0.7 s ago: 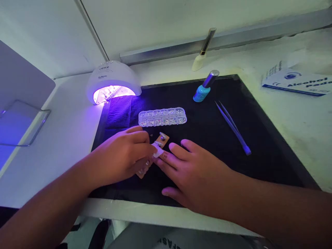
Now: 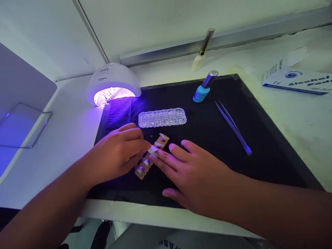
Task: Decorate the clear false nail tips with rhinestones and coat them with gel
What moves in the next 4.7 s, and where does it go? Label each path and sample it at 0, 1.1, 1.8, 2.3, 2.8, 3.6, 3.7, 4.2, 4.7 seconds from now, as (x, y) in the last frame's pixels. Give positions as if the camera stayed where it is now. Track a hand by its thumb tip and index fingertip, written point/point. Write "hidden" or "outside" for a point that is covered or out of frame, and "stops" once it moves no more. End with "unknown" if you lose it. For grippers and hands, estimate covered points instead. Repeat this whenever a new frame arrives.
small white alcohol wipe: (153, 150) (143, 147) (146, 155) (146, 157) (145, 153) (144, 153) (144, 154) (138, 158) (140, 164)
left hand: (148, 151)/(149, 152) (140, 151)/(140, 157) (144, 160)/(146, 167) (145, 162)/(144, 170) (143, 160)/(143, 168) (141, 159)/(141, 163) (140, 157)/(140, 162) (134, 162)/(136, 168) (137, 165)/(133, 170)
right hand: (159, 188)/(151, 155) (161, 189)/(149, 155) (158, 199)/(147, 167) (157, 200)/(146, 164) (156, 199)/(145, 164) (156, 200)/(144, 163) (156, 200)/(144, 163) (165, 200)/(154, 171) (151, 213)/(145, 179)

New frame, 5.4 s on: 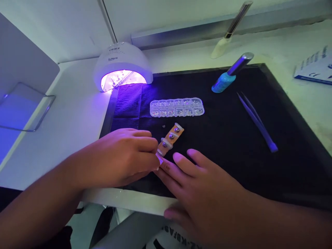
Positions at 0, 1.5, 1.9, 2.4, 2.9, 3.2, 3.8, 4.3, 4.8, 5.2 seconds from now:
small white alcohol wipe: (159, 160) (154, 158) (150, 151) (153, 133) (214, 61) hidden hidden hidden hidden hidden
left hand: (159, 166)/(148, 170) (150, 156)/(142, 163) (147, 149)/(146, 155) (149, 132)/(151, 138) (217, 60)/(206, 66) (209, 64)/(205, 60) (170, 77)/(170, 76) (168, 108)/(174, 101) (168, 96)/(163, 107) (172, 111)/(167, 104)
right hand: (159, 207)/(154, 168) (160, 204)/(152, 163) (162, 206)/(151, 163) (173, 218)/(173, 188) (171, 198)/(192, 197) (170, 191)/(193, 192) (189, 225)/(223, 222) (289, 118)/(308, 131) (211, 112)/(207, 113) (203, 120)/(195, 109)

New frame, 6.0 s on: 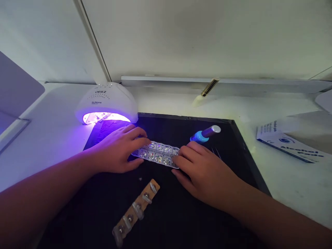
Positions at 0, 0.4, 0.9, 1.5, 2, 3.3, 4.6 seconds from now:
clear rhinestone compartment box: (156, 154) (156, 157) (158, 160) (160, 161) stops
blue tweezers: (216, 153) (216, 153) (216, 153) (216, 153) (216, 153) (223, 183) outside
left hand: (142, 158)/(151, 144) (146, 165)/(149, 154) (150, 167)/(152, 158) (148, 171)/(159, 156) (139, 164)/(140, 159) (144, 158)/(147, 158) (91, 186)/(103, 175)
right hand: (175, 166)/(175, 166) (174, 167)/(172, 165) (171, 167)/(160, 160) (167, 167)/(161, 163) (173, 167)/(169, 165) (217, 179)/(207, 178) outside

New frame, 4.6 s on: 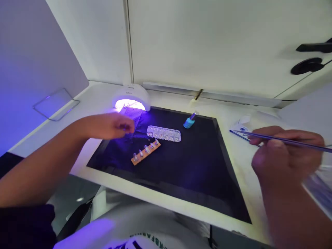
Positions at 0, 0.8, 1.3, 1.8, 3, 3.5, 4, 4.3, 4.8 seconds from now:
wooden stand with five clear nail tips: (146, 152) (159, 153) (164, 152) stops
blue tweezers: (285, 140) (253, 125) (198, 123) (190, 129) (180, 139) stops
left hand: (128, 133)/(133, 131) (143, 153)/(144, 149) (150, 116)/(150, 119) (156, 129)/(161, 129) stops
right hand: (261, 137)/(272, 138) (229, 123)/(222, 122) (175, 121)/(175, 122) (168, 129)/(169, 128) (163, 136)/(163, 136) (163, 136)/(160, 134) stops

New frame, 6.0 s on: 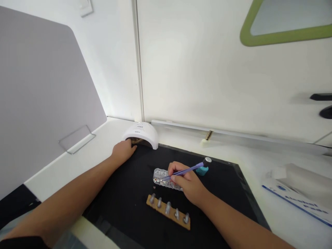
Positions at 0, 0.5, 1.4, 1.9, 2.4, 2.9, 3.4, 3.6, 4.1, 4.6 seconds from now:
wooden stand with five clear nail tips: hidden hidden (113, 160) (99, 161) stops
blue tweezers: (183, 172) (182, 172) (182, 167) (183, 166) (183, 166) (183, 167) (182, 168) (181, 169) (183, 166) (185, 168)
right hand: (172, 178)/(172, 178) (171, 178)/(171, 179) (168, 172)/(169, 173) (168, 170)/(169, 170) unknown

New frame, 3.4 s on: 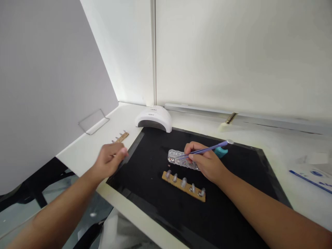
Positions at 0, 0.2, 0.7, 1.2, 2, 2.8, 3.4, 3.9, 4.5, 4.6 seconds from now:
blue tweezers: (201, 151) (201, 151) (204, 149) (205, 151) (209, 156) (202, 165) (200, 169) (200, 162) (234, 174) (237, 177)
left hand: (125, 147)/(120, 158) (166, 150)/(147, 159) (171, 135)/(156, 144) (170, 143)/(162, 147) (176, 159)/(179, 156) (175, 159)/(178, 159) (175, 159)/(177, 160) (175, 159)/(177, 160) (171, 153)/(177, 150) (170, 152)/(176, 149)
right hand: (187, 156)/(187, 155) (187, 155)/(188, 156) (187, 152)/(189, 155) (189, 157)/(189, 158) (189, 159)/(188, 162) (186, 169)/(183, 166) (186, 171)/(181, 170) (187, 168)/(184, 166) (206, 174)/(204, 173) (207, 177)/(206, 176)

